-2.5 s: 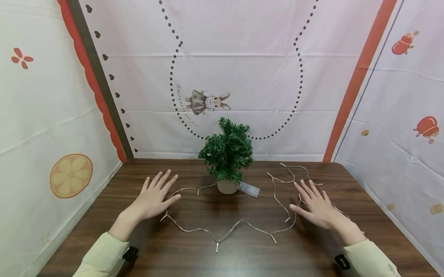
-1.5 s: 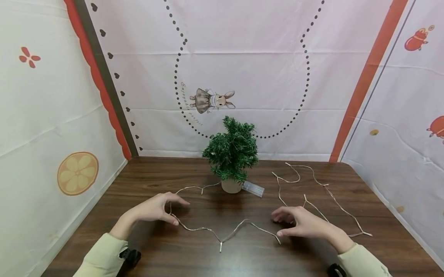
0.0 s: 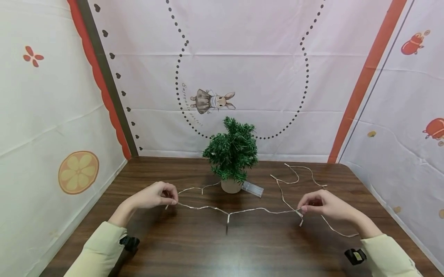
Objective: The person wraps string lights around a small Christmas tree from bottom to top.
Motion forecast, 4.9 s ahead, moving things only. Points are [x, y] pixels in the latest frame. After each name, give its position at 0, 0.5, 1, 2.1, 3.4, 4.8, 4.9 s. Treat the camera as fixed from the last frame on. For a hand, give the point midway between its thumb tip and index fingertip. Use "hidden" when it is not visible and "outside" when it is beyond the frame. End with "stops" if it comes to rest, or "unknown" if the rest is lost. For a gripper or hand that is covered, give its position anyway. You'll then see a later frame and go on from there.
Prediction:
white string lights with battery box: [260, 209] [267, 193] [273, 186] [284, 165] [290, 170] [285, 181] [285, 182]
left hand: [173, 203] [178, 193] [181, 187] [180, 158] [203, 146] [211, 150] [214, 152]
right hand: [299, 210] [318, 195] [330, 185] [357, 172] [370, 158] [358, 153] [357, 153]

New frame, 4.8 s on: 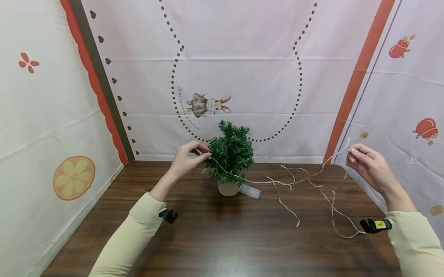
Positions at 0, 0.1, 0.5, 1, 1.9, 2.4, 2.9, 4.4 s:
white string lights with battery box: [281, 182] [281, 183] [283, 184] [285, 185] [290, 183] [288, 184] [281, 164] [272, 117]
left hand: [208, 153] [210, 155] [241, 168] [285, 166] [306, 164] [297, 149] [278, 128] [236, 107]
right hand: [350, 153] [349, 153] [347, 153] [343, 154] [321, 153] [324, 156] [331, 152] [316, 133]

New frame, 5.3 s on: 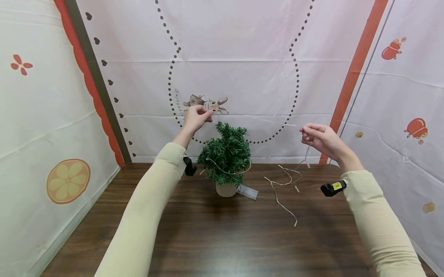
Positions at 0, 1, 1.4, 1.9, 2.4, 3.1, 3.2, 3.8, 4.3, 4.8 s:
white string lights with battery box: [257, 119] [253, 125] [250, 138] [250, 152] [250, 163] [251, 161] [253, 163] [255, 164] [258, 167] [271, 169]
left hand: [208, 113] [192, 121] [186, 130] [186, 145] [190, 157] [198, 158] [199, 158] [203, 155] [234, 156] [284, 151]
right hand: [301, 131] [292, 127] [291, 139] [296, 152] [303, 164] [318, 163] [320, 163] [322, 160] [317, 159] [313, 156]

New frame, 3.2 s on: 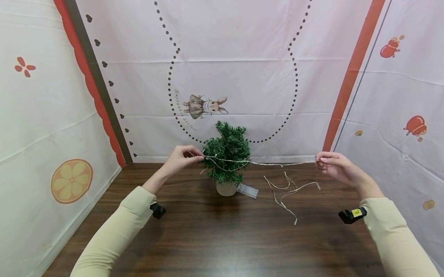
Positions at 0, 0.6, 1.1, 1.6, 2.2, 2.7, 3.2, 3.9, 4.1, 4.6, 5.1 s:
white string lights with battery box: [253, 162] [254, 163] [257, 165] [270, 168] [276, 169] [275, 168] [278, 142] [257, 130] [252, 134] [248, 140] [238, 154]
left hand: [199, 158] [202, 154] [233, 155] [283, 150] [299, 156] [294, 152] [281, 131] [257, 118] [253, 118] [244, 113] [229, 113]
right hand: [318, 161] [321, 158] [316, 157] [312, 154] [309, 152] [305, 155] [317, 155] [322, 148] [317, 146] [305, 135] [288, 128]

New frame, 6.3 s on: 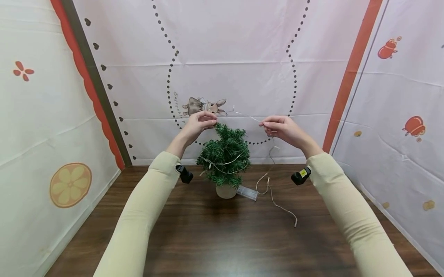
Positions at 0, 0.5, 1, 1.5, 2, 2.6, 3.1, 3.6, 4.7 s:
white string lights with battery box: [237, 157] [237, 157] [238, 156] [238, 155] [239, 145] [239, 155] [239, 156] [240, 156] [245, 158]
left hand: [213, 119] [208, 122] [199, 131] [194, 137] [192, 141] [195, 150] [201, 150] [200, 149] [237, 132]
right hand: [259, 125] [257, 127] [268, 134] [278, 143] [288, 151] [294, 166] [297, 162] [313, 161] [312, 150]

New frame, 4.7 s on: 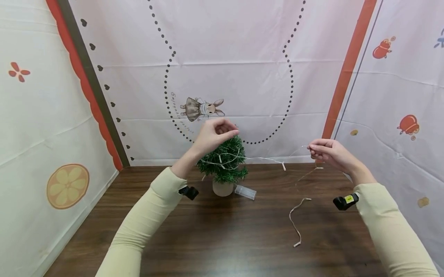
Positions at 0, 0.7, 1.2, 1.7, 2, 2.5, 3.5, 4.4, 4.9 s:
white string lights with battery box: [243, 158] [271, 163] [270, 163] [269, 164] [276, 158] [274, 143] [238, 151] [238, 149] [232, 152]
left hand: [235, 131] [279, 145] [289, 149] [282, 147] [276, 142] [267, 130] [236, 109] [215, 119] [207, 118]
right hand: [309, 149] [301, 146] [295, 148] [302, 150] [311, 151] [321, 153] [320, 138] [292, 127] [281, 123]

